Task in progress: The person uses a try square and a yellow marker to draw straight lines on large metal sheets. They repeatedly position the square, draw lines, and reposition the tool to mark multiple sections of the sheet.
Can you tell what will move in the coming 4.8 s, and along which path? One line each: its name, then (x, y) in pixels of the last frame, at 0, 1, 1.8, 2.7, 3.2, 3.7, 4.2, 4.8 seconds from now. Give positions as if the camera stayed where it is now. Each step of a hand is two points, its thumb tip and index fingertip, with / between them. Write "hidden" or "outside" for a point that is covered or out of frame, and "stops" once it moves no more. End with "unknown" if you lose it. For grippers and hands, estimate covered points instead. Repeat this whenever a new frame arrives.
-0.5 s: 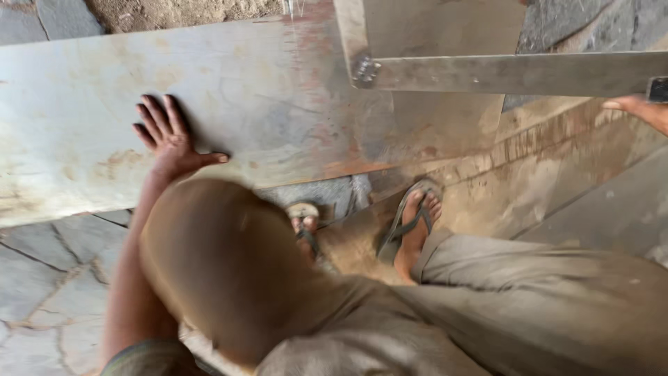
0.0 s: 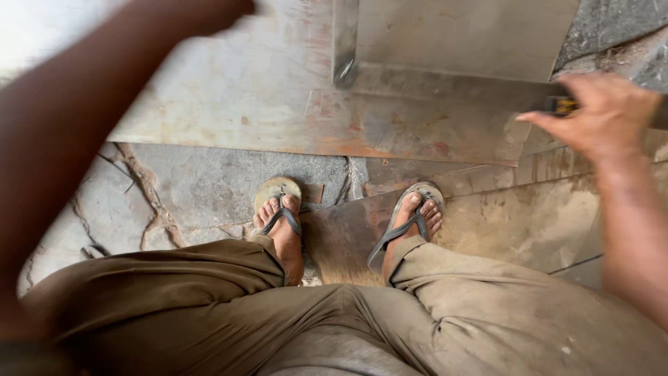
large steel try square: (464, 89) (431, 94) (448, 98) (439, 96) (438, 95) (438, 95) (446, 99) (443, 83)
yellow and black marker: (562, 106) (509, 102) outside (578, 107) (578, 106) (576, 103) (579, 105) (566, 112)
left hand: (248, 19)/(238, 13) (338, 81)/(357, 73) (326, 90)/(359, 70) (319, 90)/(346, 70) (318, 88)/(345, 68) (322, 90)/(348, 68) (331, 89)/(358, 69) (339, 39)/(342, 23)
right hand: (533, 123)/(573, 91) (489, 124)/(510, 92) (637, 117)/outside (562, 120)/(588, 96) (566, 116)/(589, 96) (566, 114)/(588, 95) (562, 123)/(591, 98) (529, 133)/(572, 96)

